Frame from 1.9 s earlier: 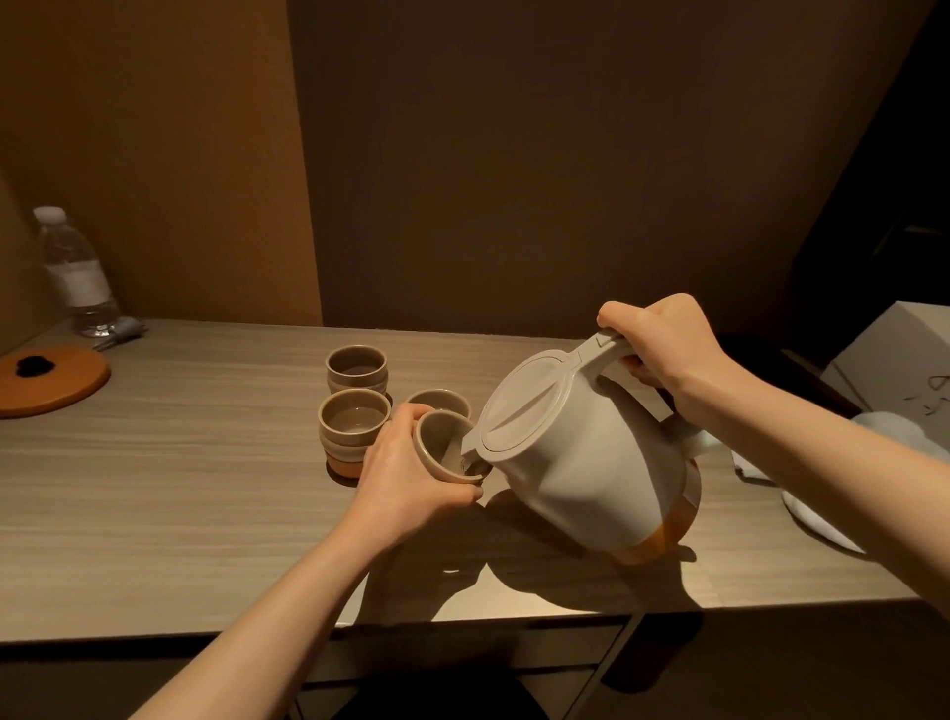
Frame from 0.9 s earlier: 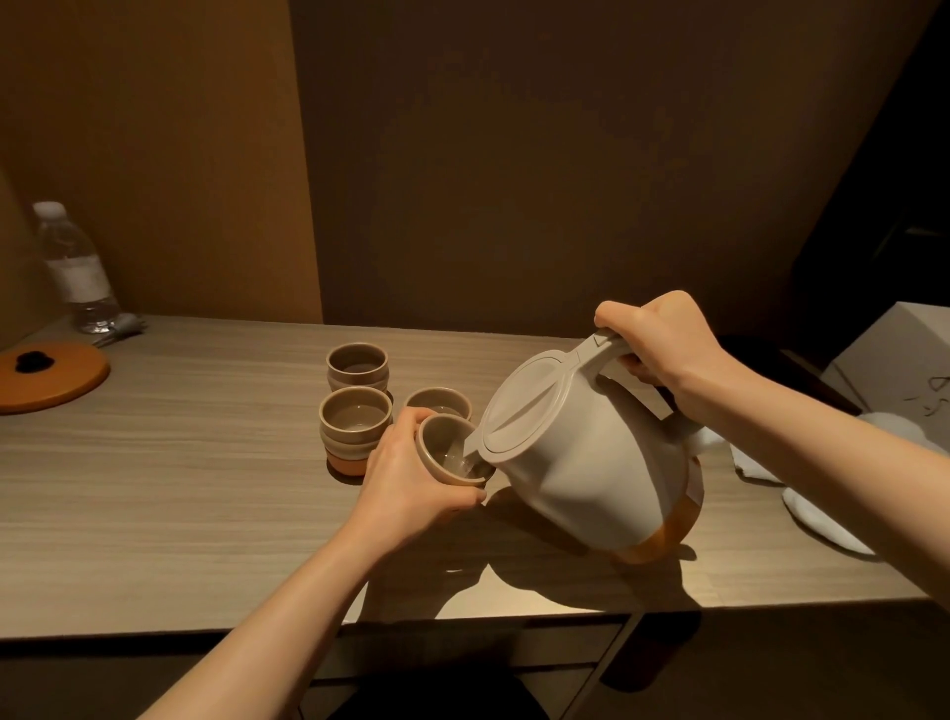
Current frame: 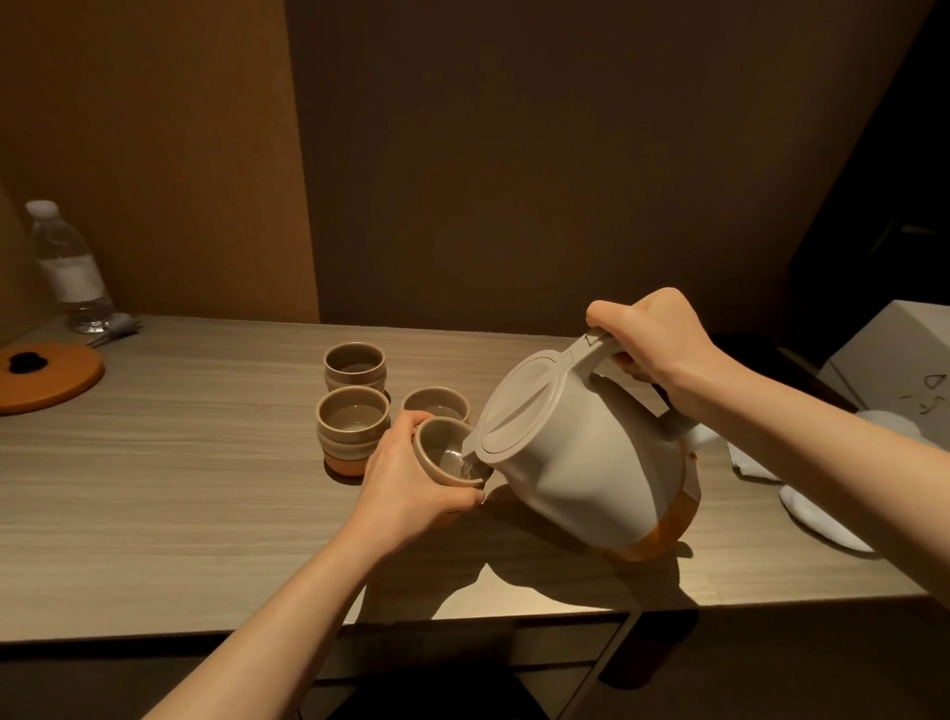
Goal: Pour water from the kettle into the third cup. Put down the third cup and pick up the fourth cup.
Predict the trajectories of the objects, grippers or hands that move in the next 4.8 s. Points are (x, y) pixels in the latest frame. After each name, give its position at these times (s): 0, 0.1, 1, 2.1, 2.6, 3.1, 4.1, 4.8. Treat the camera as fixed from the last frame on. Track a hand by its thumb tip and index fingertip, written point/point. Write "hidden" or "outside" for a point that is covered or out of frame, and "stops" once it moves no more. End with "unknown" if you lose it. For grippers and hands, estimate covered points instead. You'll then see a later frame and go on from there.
white kettle with orange base: (591, 454) (591, 454) (590, 453) (592, 448) (595, 426) (602, 402) (589, 409) (572, 421)
ribbed ceramic cup with orange base: (445, 462) (445, 462) (444, 463) (449, 450) (463, 411) (471, 362) (449, 371) (444, 367)
left hand: (486, 498)/(441, 416) (486, 498)/(442, 417) (485, 494)/(439, 416) (490, 470)/(436, 398) (499, 418)/(445, 358) (503, 365)/(453, 319) (466, 382)/(433, 361) (403, 337)/(395, 314)
right hand: (587, 315)/(594, 344) (588, 315)/(595, 346) (588, 313)/(597, 343) (632, 311)/(644, 339) (686, 302)/(708, 341) (710, 298)/(715, 329) (670, 322)/(670, 345) (652, 328)/(657, 356)

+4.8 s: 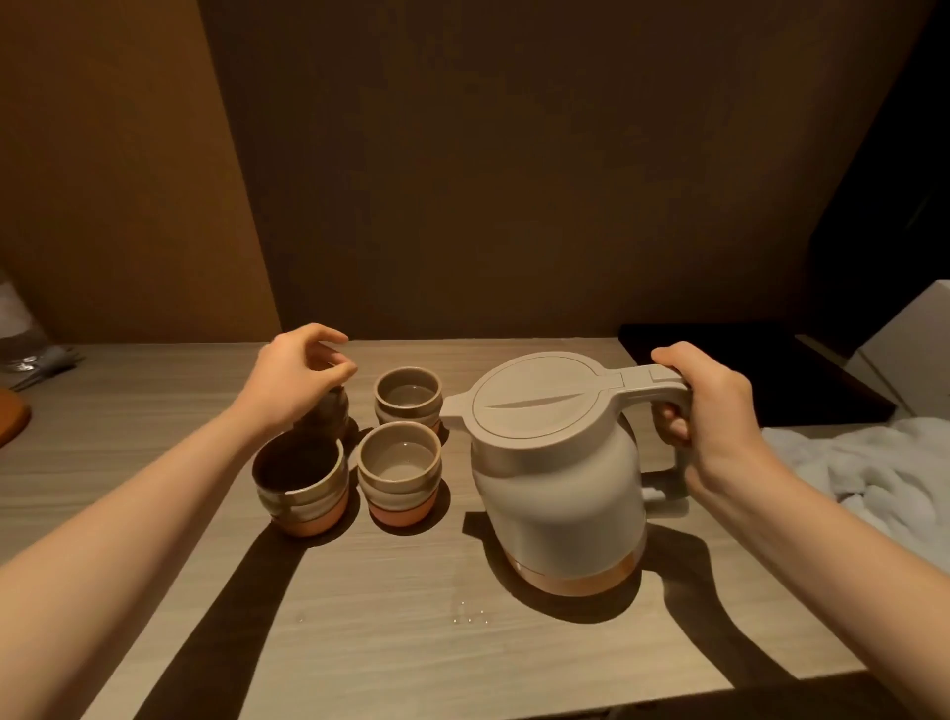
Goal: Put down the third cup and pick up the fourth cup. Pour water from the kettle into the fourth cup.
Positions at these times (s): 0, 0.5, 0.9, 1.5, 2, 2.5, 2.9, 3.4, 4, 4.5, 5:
white kettle with orange base: (558, 474) (525, 483) (531, 483) (543, 496) (564, 526) (574, 549) (565, 552) (562, 557) (569, 548) (568, 544) (573, 541)
ribbed ceramic cup with orange base: (322, 410) (313, 403) (316, 397) (331, 339) (336, 428) (376, 530) (377, 512) (369, 504) (377, 513) (379, 513) (384, 521)
left hand: (357, 367)/(348, 338) (343, 416)/(284, 370) (343, 409)/(298, 372) (369, 340)/(319, 291) (388, 426)/(337, 353) (438, 547)/(387, 444) (437, 553)/(390, 432) (423, 549)/(386, 436) (433, 561)/(390, 452) (431, 565)/(392, 450) (435, 571)/(398, 459)
right hand: (654, 350)/(662, 390) (620, 355)/(629, 397) (624, 355)/(629, 400) (651, 354)/(661, 402) (708, 360)/(709, 407) (724, 372)/(721, 424) (697, 378)/(702, 437) (652, 379)/(668, 437) (611, 360)/(635, 410) (586, 353)/(602, 402) (577, 349)/(589, 397)

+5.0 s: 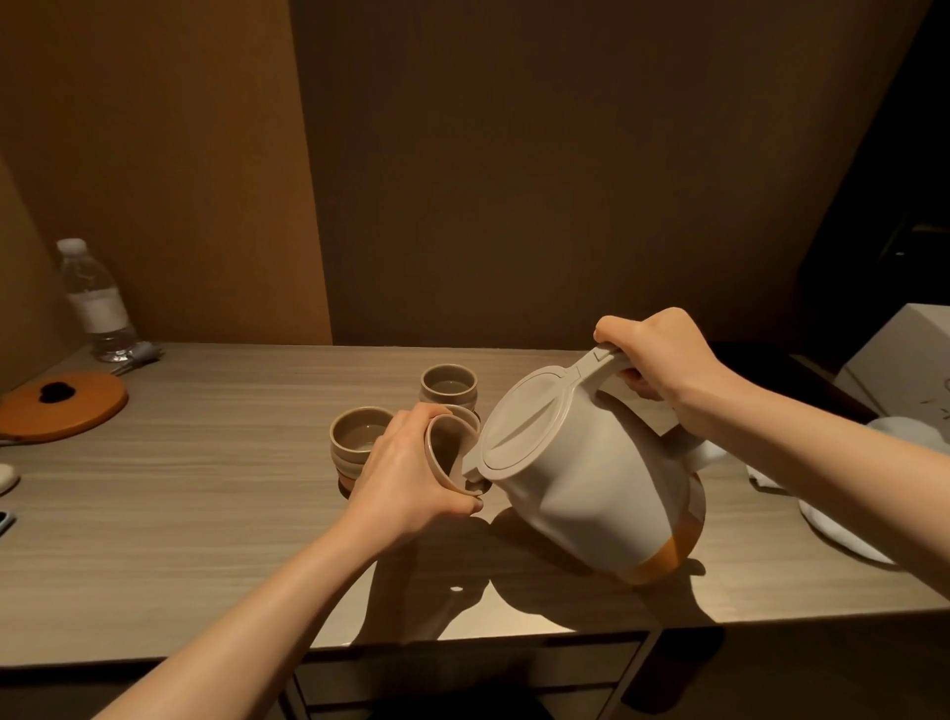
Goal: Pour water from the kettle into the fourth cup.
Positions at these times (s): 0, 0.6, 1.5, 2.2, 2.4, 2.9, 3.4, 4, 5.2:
ribbed ceramic cup with orange base: (448, 460) (453, 467) (451, 468) (453, 473) (453, 474) (455, 477) (459, 484) (458, 489) (460, 495)
left hand: (484, 506)/(456, 418) (490, 510)/(464, 421) (492, 508)/(458, 424) (497, 512)/(458, 428) (496, 510)/(457, 428) (497, 510)/(458, 432) (501, 514)/(461, 436) (500, 515)/(461, 440) (501, 517)/(458, 446)
right hand: (597, 332)/(607, 365) (586, 326)/(600, 359) (579, 321)/(600, 361) (577, 315)/(604, 359) (577, 316)/(603, 360) (572, 311)/(600, 358) (567, 313)/(599, 359) stops

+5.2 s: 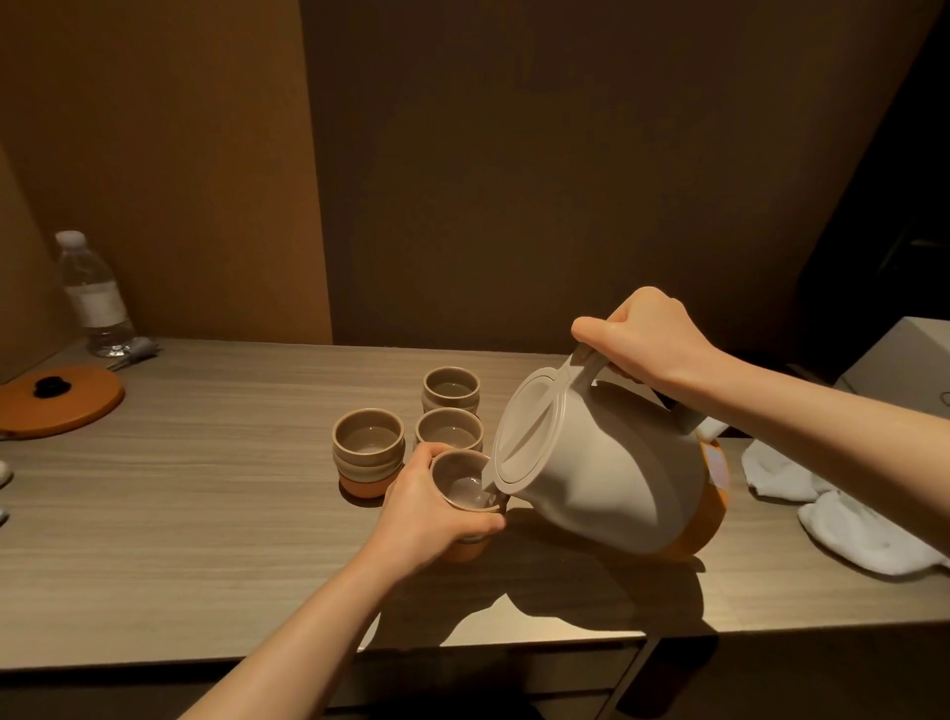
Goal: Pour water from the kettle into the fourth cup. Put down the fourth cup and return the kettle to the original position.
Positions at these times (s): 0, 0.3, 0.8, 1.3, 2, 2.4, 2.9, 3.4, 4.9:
white kettle with orange base: (610, 465) (609, 465) (608, 465) (612, 463) (613, 435) (612, 410) (587, 412) (575, 418) (580, 393)
ribbed ceramic cup with orange base: (465, 500) (465, 504) (465, 505) (464, 501) (459, 430) (426, 360) (394, 364) (383, 393) (395, 386)
left hand: (506, 523)/(463, 450) (505, 525)/(465, 453) (506, 525)/(461, 451) (506, 520)/(461, 449) (502, 432)/(448, 375) (464, 347)/(415, 314) (424, 357)/(381, 329) (402, 400)/(363, 373) (588, 363)/(526, 318)
right hand: (571, 320)/(602, 365) (568, 319)/(595, 365) (566, 321)/(596, 363) (587, 318)/(613, 365) (676, 303)/(686, 335) (697, 301)/(700, 331) (659, 321)/(656, 349) (641, 336)/(645, 366) (654, 327)/(650, 348)

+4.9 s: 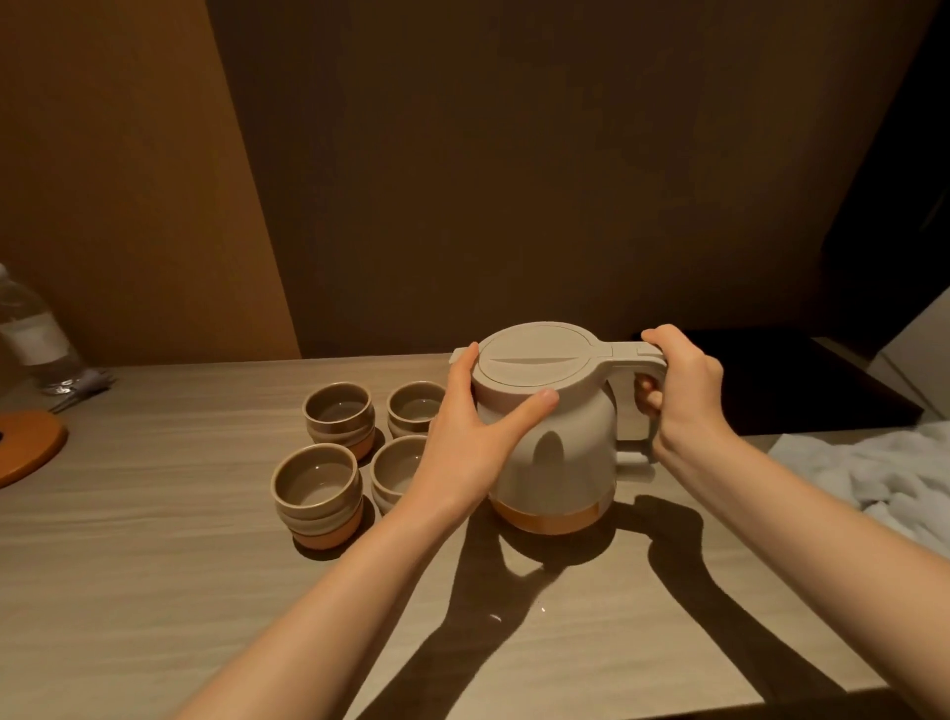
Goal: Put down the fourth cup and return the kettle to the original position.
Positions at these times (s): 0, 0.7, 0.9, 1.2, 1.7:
left hand: (557, 390)/(484, 330) (552, 415)/(490, 356) (557, 420)/(493, 359) stops
right hand: (645, 329)/(640, 358) (617, 368)/(612, 389) (620, 376)/(616, 394) (623, 361)/(610, 393) (637, 358)/(604, 359)

